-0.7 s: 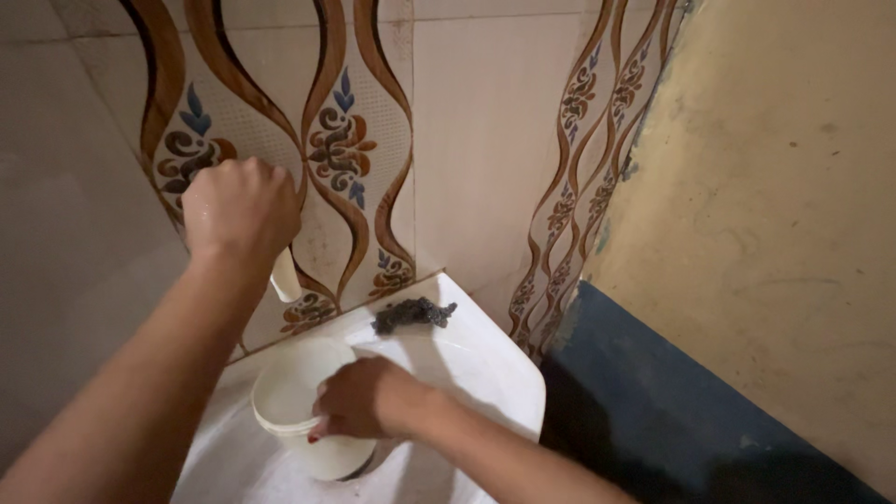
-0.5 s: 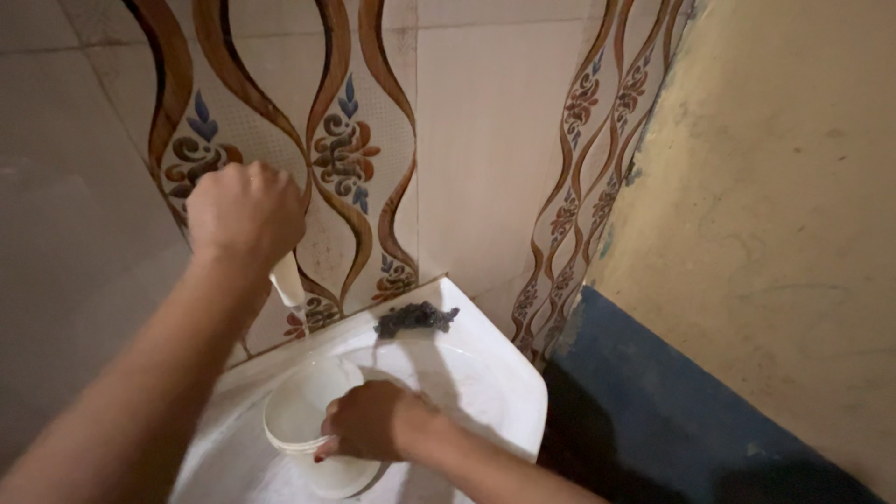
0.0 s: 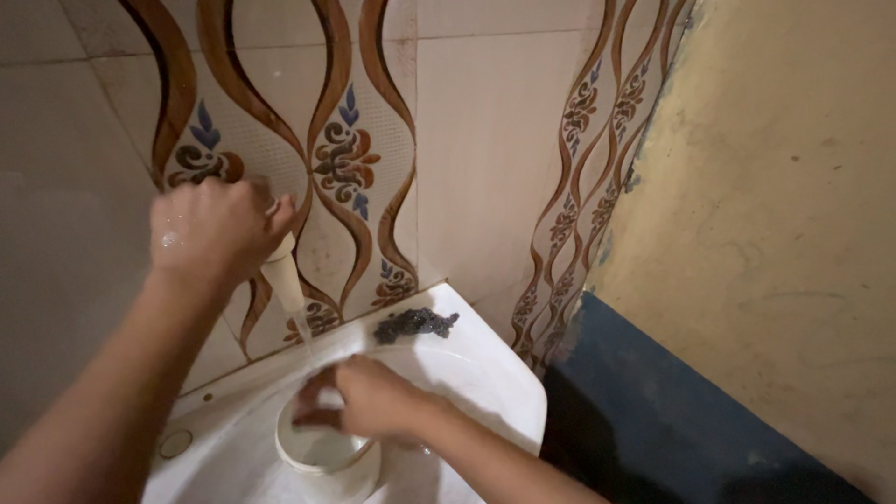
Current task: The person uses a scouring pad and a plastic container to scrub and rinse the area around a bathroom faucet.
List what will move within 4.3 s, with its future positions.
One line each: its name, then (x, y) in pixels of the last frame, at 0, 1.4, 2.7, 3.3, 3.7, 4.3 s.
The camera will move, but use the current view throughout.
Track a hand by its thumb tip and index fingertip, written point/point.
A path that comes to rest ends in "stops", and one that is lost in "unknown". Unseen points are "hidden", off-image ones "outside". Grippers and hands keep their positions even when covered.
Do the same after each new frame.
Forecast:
white plastic container: (329, 451) (336, 445) (326, 454) (347, 431) (339, 433) (334, 434)
cream plastic tap: (277, 249) (280, 270) (278, 272) stops
left hand: (294, 208)/(248, 242) (281, 196)/(262, 227) (273, 186)/(257, 228) (283, 191)/(262, 221) (278, 194)/(256, 220) (277, 191)/(256, 214)
right hand: (301, 430)/(309, 410) (381, 410)/(360, 383) (364, 409)/(351, 382) (378, 386)/(362, 365) (367, 379)/(362, 376) (357, 383)/(365, 387)

